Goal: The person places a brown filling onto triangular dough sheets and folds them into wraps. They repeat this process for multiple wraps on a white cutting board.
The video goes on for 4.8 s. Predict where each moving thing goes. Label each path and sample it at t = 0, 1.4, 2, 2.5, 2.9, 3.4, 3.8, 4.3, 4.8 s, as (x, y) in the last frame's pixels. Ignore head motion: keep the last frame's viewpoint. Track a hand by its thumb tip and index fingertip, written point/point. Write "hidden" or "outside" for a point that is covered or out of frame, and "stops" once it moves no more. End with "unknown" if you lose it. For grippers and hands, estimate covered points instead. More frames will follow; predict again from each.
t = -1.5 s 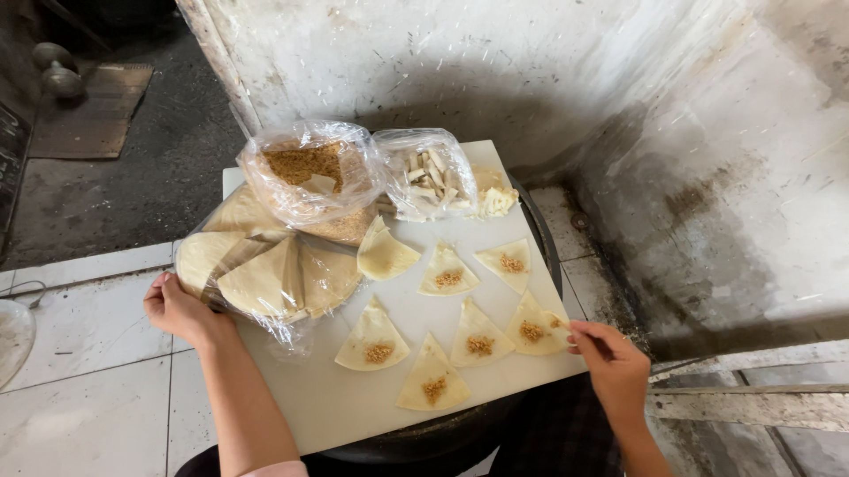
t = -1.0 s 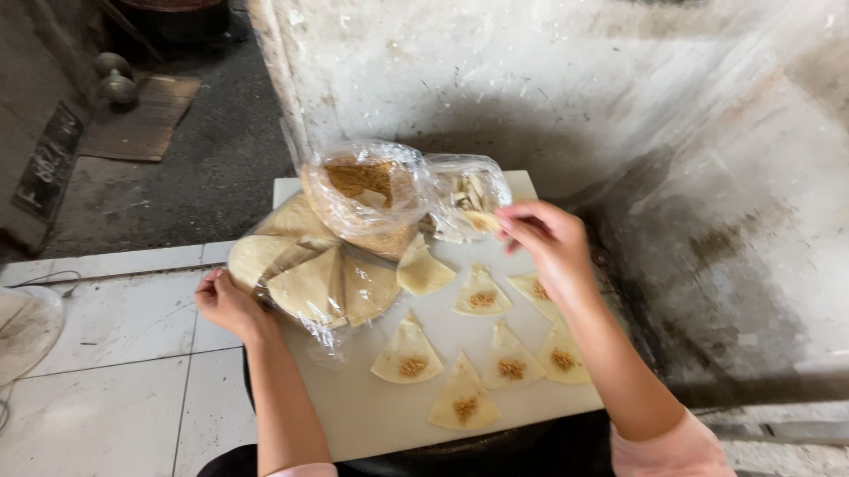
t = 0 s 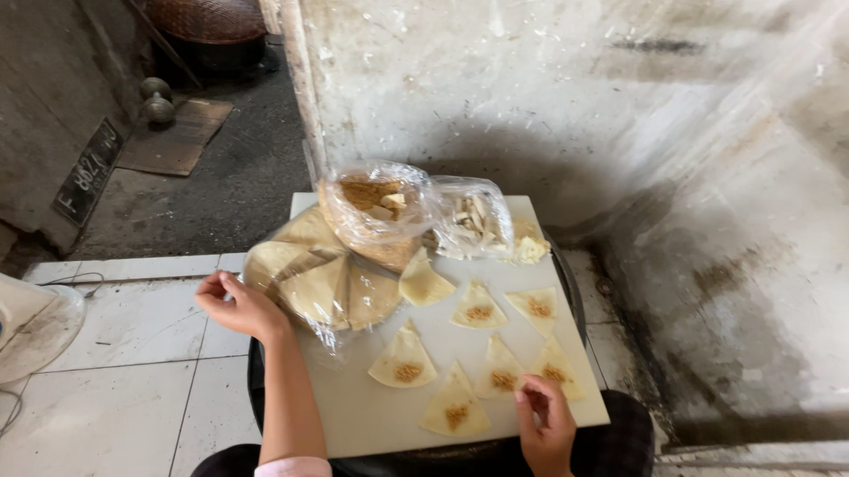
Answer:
triangular dough sheet with filling: (455, 408) (442, 419) (445, 415) (440, 406) (440, 409) (439, 408) (437, 409) (435, 410) (428, 390)
left hand: (222, 277)/(226, 280) (428, 441)/(416, 431) (435, 456)/(432, 434) (435, 425)/(429, 423) (434, 432)/(429, 418) (437, 423)/(424, 424) (433, 427)/(426, 422) (431, 423)/(417, 421) (406, 406)/(388, 392)
right hand: (518, 393)/(524, 376) (469, 430)/(477, 404) (464, 442)/(468, 404) (451, 423)/(453, 388) (456, 428)/(455, 418) (451, 422)/(457, 418) (456, 426)/(452, 418) (449, 426)/(453, 419) (463, 399)/(441, 357)

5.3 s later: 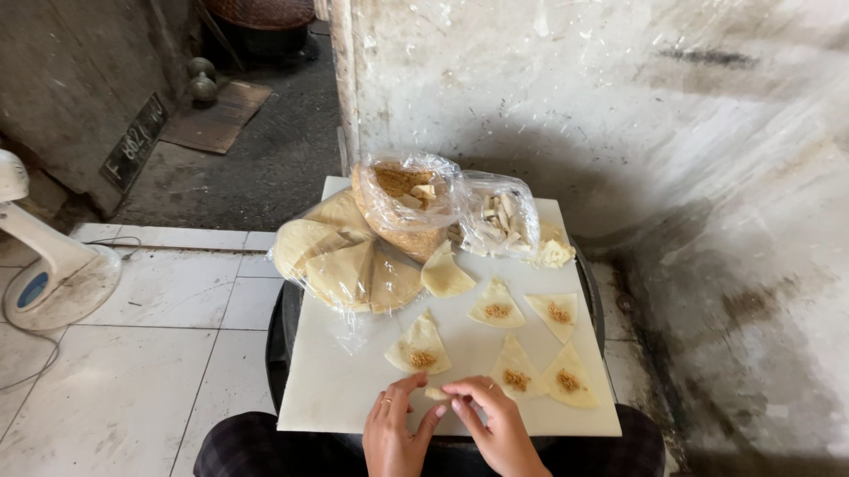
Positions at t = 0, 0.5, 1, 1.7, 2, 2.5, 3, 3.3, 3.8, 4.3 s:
triangular dough sheet with filling: (419, 348) (419, 348) (419, 348) (424, 356) (425, 353) (422, 349) (420, 348) (420, 345) (424, 350) (424, 366)
left hand: (444, 407)/(423, 374) (446, 414)/(425, 404) (400, 344)/(376, 334) (402, 368)/(393, 362) (409, 381)/(400, 367) (410, 371)/(401, 357) (410, 365)/(405, 358) (412, 363)/(406, 358) (418, 371)/(409, 364) (418, 379)/(400, 362)
right hand: (456, 402)/(449, 387) (449, 421)/(444, 410) (534, 243)/(535, 230) (447, 364)/(456, 360) (441, 360)/(448, 351) (426, 383)/(428, 369) (430, 365)/(426, 357) (431, 368)/(427, 359) (434, 371)/(433, 363) (439, 383)/(437, 369)

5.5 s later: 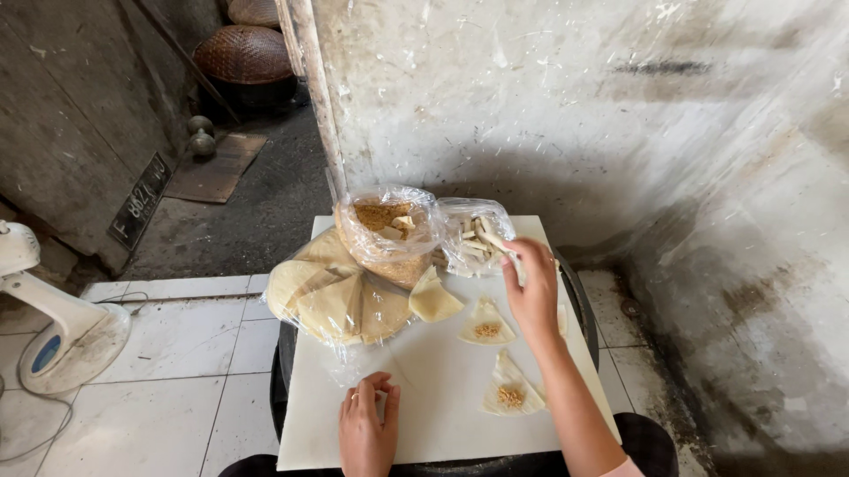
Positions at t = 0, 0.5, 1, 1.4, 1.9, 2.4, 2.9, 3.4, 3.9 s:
triangular dough sheet with filling: (511, 388) (508, 383) (509, 377) (510, 375) (504, 367) (504, 372) (498, 384) (499, 398) (492, 385)
left hand: (398, 392)/(387, 381) (493, 405)/(472, 392) (502, 408)/(492, 393) (501, 392)/(498, 388) (501, 380)/(497, 378) (501, 384)/(494, 383) (495, 400)/(490, 396) (496, 405)/(489, 405) (477, 390)/(463, 376)
right hand: (509, 260)/(514, 250) (534, 390)/(542, 379) (525, 389)/(529, 373) (523, 407)/(523, 385) (515, 387)/(514, 380) (515, 388)/(512, 379) (512, 402)/(511, 393) (510, 411)/(512, 404) (508, 402)/(503, 361)

